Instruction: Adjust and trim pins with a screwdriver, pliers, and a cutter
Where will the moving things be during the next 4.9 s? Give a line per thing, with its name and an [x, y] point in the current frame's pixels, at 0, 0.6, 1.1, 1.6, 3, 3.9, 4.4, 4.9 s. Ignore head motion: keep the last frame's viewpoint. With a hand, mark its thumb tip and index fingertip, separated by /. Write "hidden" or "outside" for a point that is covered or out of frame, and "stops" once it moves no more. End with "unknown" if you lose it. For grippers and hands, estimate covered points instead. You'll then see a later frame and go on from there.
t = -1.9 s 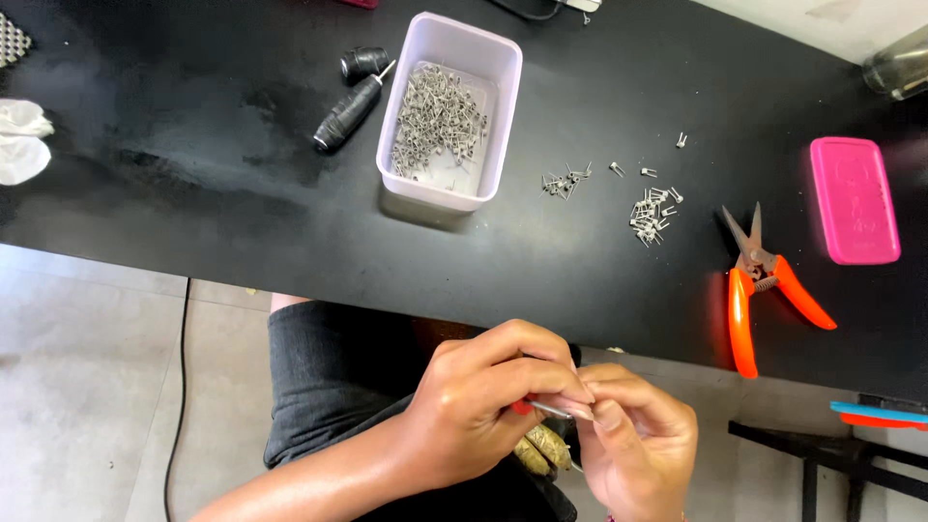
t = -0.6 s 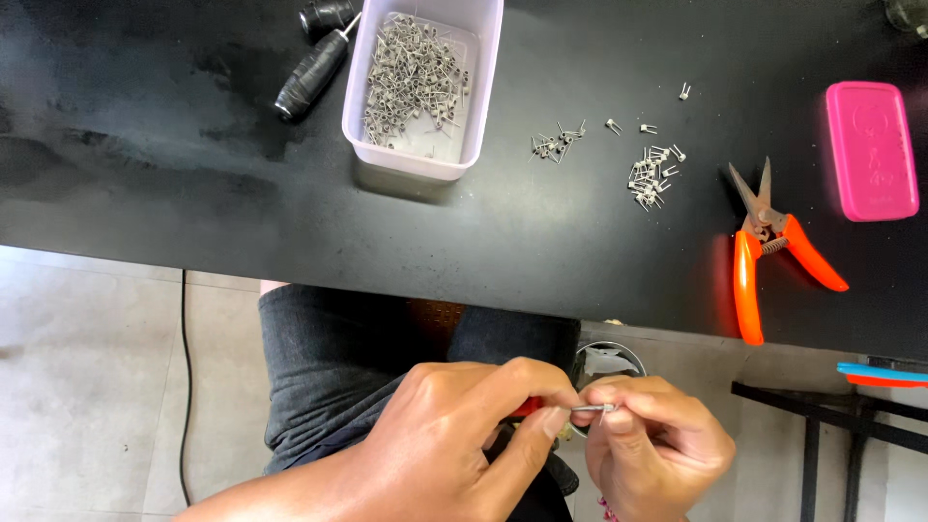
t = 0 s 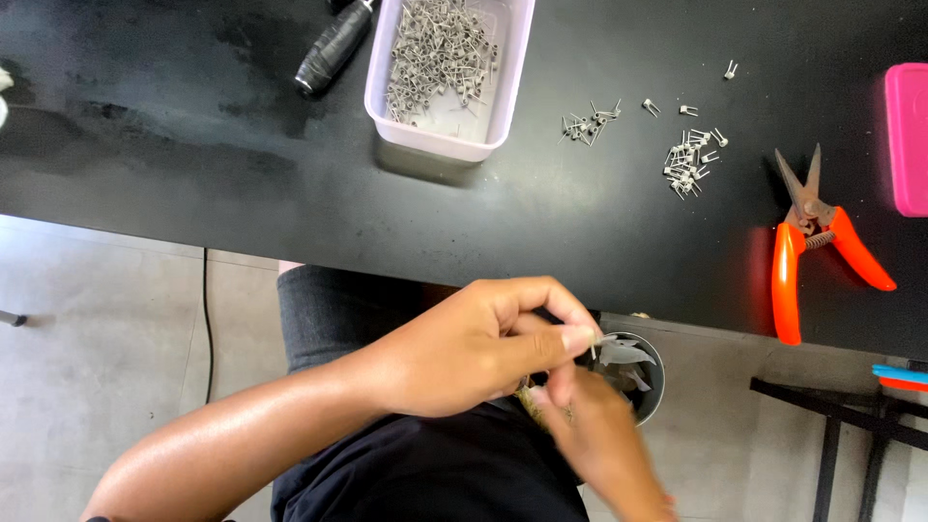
red and black precision screwdriver: hidden hidden hidden hidden [512, 289] [537, 410] [595, 331] [611, 323]
pliers with yellow wrapped handles: [534, 402] [534, 402] [534, 402] [534, 402] [534, 402] [532, 403] [532, 404] [649, 419]
small wire coil pin: [594, 345] [602, 358] [600, 360] hidden [384, 173] stops
small wire coil pin: hidden hidden hidden hidden [588, 239] [629, 408] [587, 339] [602, 331]
left hand: [586, 336]/[587, 353] [587, 344]/[595, 372] [587, 345]/[586, 380] [407, 226]/[420, 220] [501, 298]/[522, 269] [571, 410]/[590, 411] [577, 325]/[584, 340] [591, 324]/[591, 333]
right hand: [536, 395]/[547, 391] [514, 401]/[513, 364] [529, 412]/[523, 371] [615, 327]/[601, 334] [600, 247]/[594, 243] [617, 413]/[653, 405] [521, 410]/[528, 378] [664, 427]/[665, 390]

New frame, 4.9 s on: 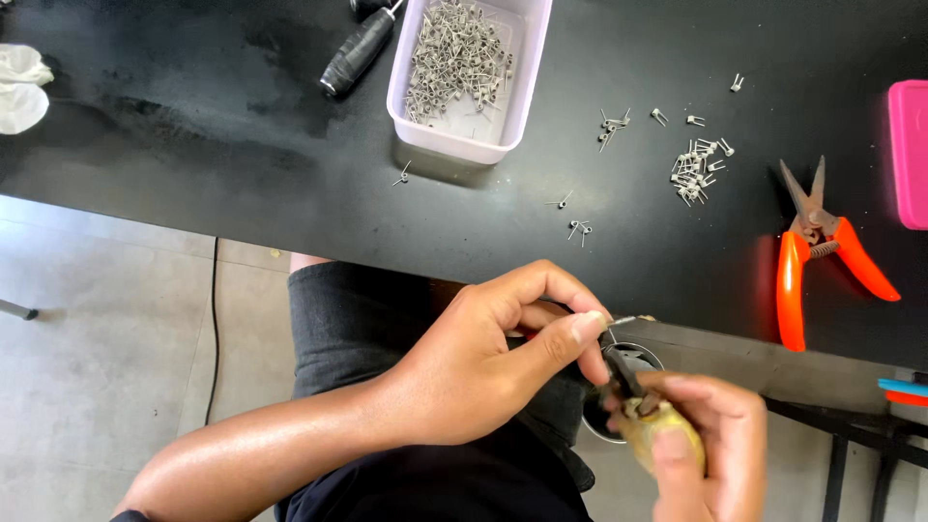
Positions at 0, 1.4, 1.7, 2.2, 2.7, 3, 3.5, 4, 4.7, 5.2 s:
red and black precision screwdriver: [618, 322] [593, 319] [595, 316] [593, 314] [594, 318] [597, 322] [597, 319] [599, 311] [528, 322] [534, 335]
pliers with yellow wrapped handles: [652, 421] [632, 408] [630, 407] [629, 402] [624, 411] [623, 405] [627, 408] [633, 421] stops
small wire coil pin: [609, 329] [589, 330] [589, 327] [590, 324] [588, 329] [591, 334] [593, 329] [597, 319] [589, 321] [590, 337]
left hand: [598, 322]/[598, 331] [570, 321]/[574, 335] [566, 327]/[594, 323] [565, 323]/[590, 327] [564, 323]/[585, 334] [569, 332]/[589, 337] [568, 326]/[587, 334] [584, 315]/[588, 300] [579, 326]/[583, 297] [557, 325]/[589, 335]
right hand: [668, 429]/[669, 394] [637, 405]/[652, 394] [628, 416]/[650, 413] [617, 418]/[641, 402] [634, 422]/[648, 412] [633, 423]/[648, 415] [626, 427]/[647, 409] [629, 424]/[649, 428] stops

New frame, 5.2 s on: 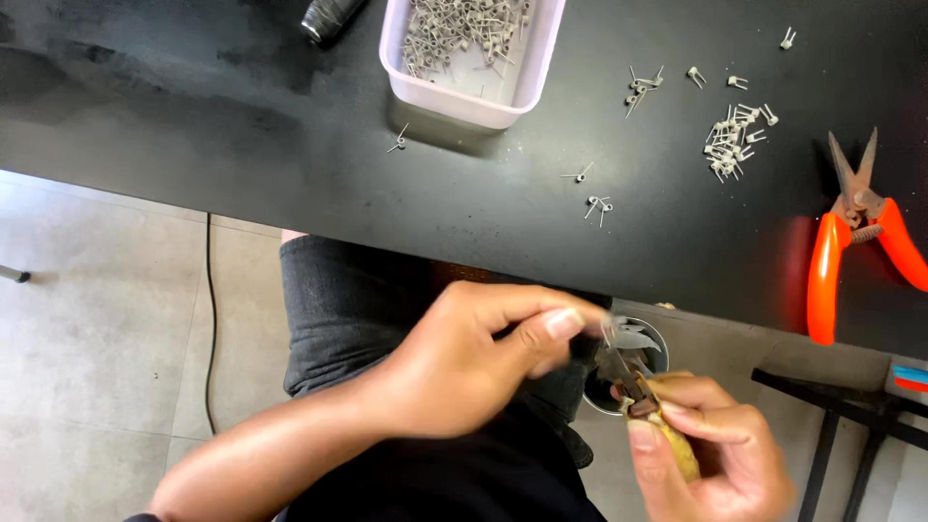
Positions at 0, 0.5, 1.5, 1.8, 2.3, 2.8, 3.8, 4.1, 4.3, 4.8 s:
red and black precision screwdriver: [547, 331] [555, 349] [619, 318] [555, 335] [603, 327] [574, 339] [566, 326] [564, 322] [574, 326] [660, 331]
pliers with yellow wrapped handles: [651, 416] [658, 424] [660, 406] [661, 404] [663, 407] [664, 414] [667, 415] [670, 411] [679, 426] [679, 431]
small wire coil pin: [606, 328] [608, 326] [613, 323] [620, 330] [622, 325] [624, 325] [630, 325] [633, 324] [644, 331] [644, 338]
left hand: [572, 316]/[606, 327] [610, 365]/[618, 325] [591, 326]/[612, 329] [605, 347]/[593, 289] [587, 307]/[625, 338] [630, 367]/[634, 312] [599, 327]/[631, 316] [624, 320]/[626, 290] [638, 330]/[634, 324] [612, 331]/[630, 330]
right hand: [641, 425]/[667, 420] [649, 434]/[677, 427] [645, 414]/[674, 410] [654, 414]/[681, 411] [651, 412]/[680, 410] [658, 424]/[685, 417] [651, 418]/[686, 422] [659, 417]/[689, 420] [675, 436]/[702, 427] [682, 434]/[702, 437]

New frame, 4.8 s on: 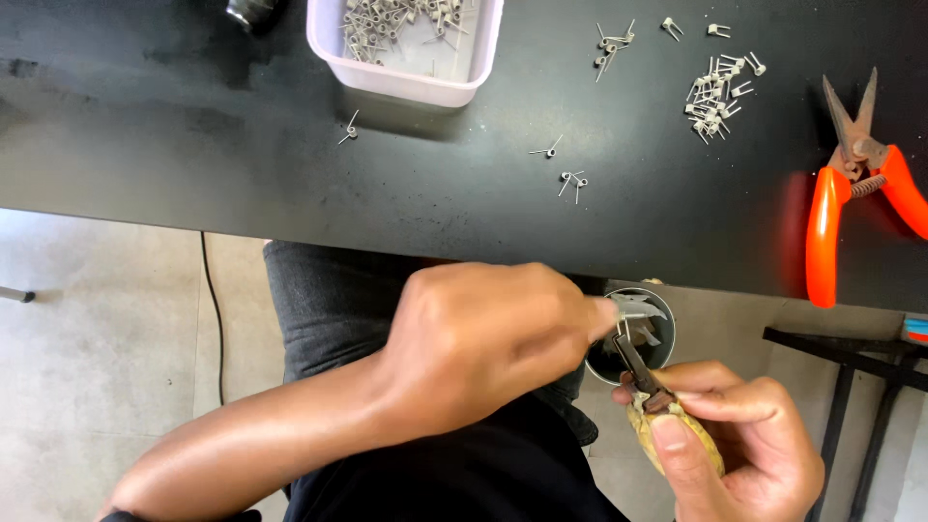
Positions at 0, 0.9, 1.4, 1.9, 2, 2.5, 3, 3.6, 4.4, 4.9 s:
red and black precision screwdriver: [632, 316] [621, 513] [612, 471] [590, 454] [587, 452] [530, 421] [498, 369] [519, 334] [530, 350] [512, 371]
pliers with yellow wrapped handles: [666, 415] [610, 417] [610, 420] [614, 419] [627, 425] [682, 418] [642, 438] [641, 414] [649, 425] [649, 450]
small wire coil pin: [622, 322] [611, 509] [604, 460] [594, 469] [592, 470] [583, 478] hidden hidden hidden hidden
left hand: [583, 319]/[601, 317] [585, 487]/[593, 475] [589, 446]/[584, 430] [570, 421]/[574, 423] [567, 423]/[575, 431] [585, 450]/[583, 449] [575, 391]/[560, 406] [581, 336]/[566, 346] [605, 349]/[596, 360] [590, 386]/[581, 389]
right hand: [669, 419]/[690, 419] [628, 431]/[599, 387] [610, 448]/[592, 377] [635, 427]/[591, 394] [658, 428]/[606, 393] [692, 428]/[701, 413] [668, 465]/[668, 449] [645, 434]/[670, 431] [655, 452]/[687, 437] [671, 471]/[687, 436]

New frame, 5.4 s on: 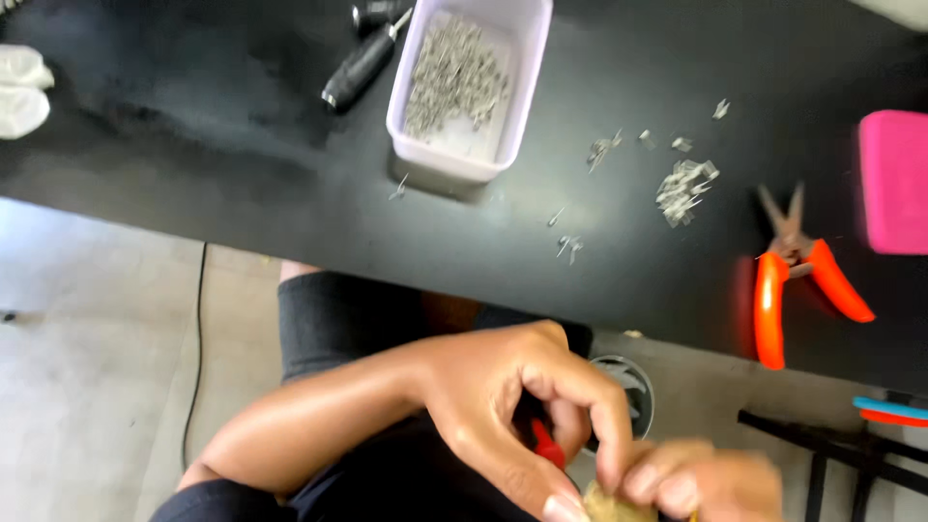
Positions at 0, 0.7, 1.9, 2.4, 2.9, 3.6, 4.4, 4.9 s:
red and black precision screwdriver: [545, 442] [562, 410] [556, 408] [545, 409] [493, 408] [553, 352] [639, 306] [634, 301]
pliers with yellow wrapped handles: [621, 503] hidden [685, 515] [671, 509] [604, 462] [554, 427] stops
orange-handled cutter: [793, 258] [793, 258] [793, 258] [793, 258] [793, 258] [795, 258] [681, 368] [689, 366]
small wire coil pin: hidden [619, 486] [607, 468] hidden hidden [649, 358] [723, 293] [720, 290]
left hand: [573, 515]/[608, 480] [600, 493]/[634, 467] [589, 474]/[630, 458] [591, 451]/[609, 461] [565, 408]/[565, 404] [619, 314]/[634, 344] [685, 270]/[711, 299] [684, 270]/[706, 295]
right hand: outside/[673, 504] [604, 497]/[630, 505] [623, 505]/[674, 474] [585, 493]/[653, 472] [513, 418]/[545, 380] [762, 284]/[829, 242] [688, 418]/[702, 347] [689, 425]/[715, 346]

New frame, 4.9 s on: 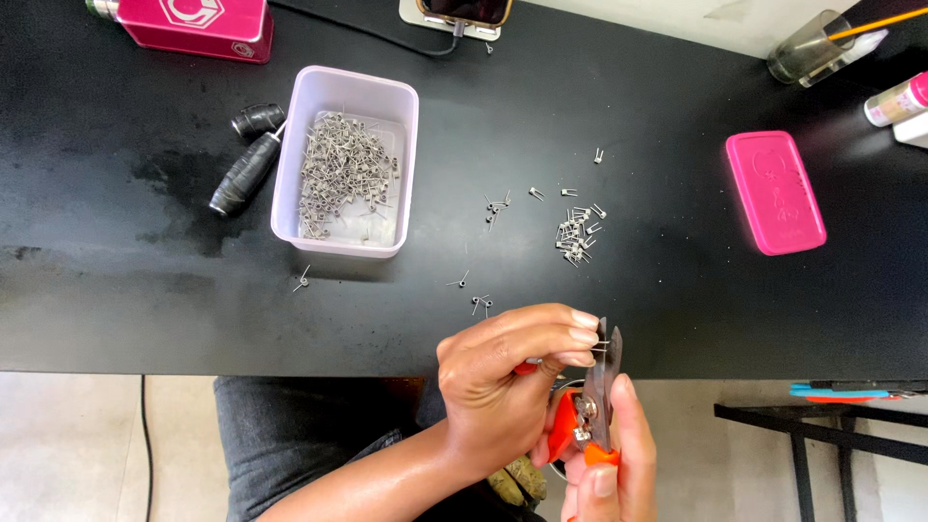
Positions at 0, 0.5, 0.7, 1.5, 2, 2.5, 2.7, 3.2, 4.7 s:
red and black precision screwdriver: [526, 367] [500, 354] [540, 279] [400, 385] [407, 396] [449, 437] [443, 462] [437, 484] [435, 421]
pliers with yellow wrapped handles: [515, 481] [515, 481] [515, 481] [515, 481] [515, 481] [515, 481] [515, 481] [515, 481] [553, 466]
orange-handled cutter: [592, 418] [655, 405] [710, 335] [679, 285] stops
small wire coil pin: [597, 345] [570, 333] hidden hidden hidden hidden hidden hidden hidden
small wire coil pin: [476, 300] [476, 300] [476, 300] [476, 300] [479, 303] [545, 397] [552, 430] [531, 460] [517, 387]
left hand: [567, 328]/[584, 353] [561, 332]/[561, 330] [590, 274]/[587, 268] [448, 373]/[473, 350] [451, 382]/[471, 364] [469, 430]/[470, 421] [476, 463]/[479, 455] [481, 479]/[481, 473] [482, 399]/[490, 403]
right hand: [602, 477]/[621, 387] [665, 458]/[697, 373] [681, 350]/[754, 289] [488, 310]/[483, 307] [484, 318]/[477, 302] [547, 412]/[536, 400] [555, 441]/[539, 427] [544, 464]/[530, 451] [553, 471]/[577, 470]

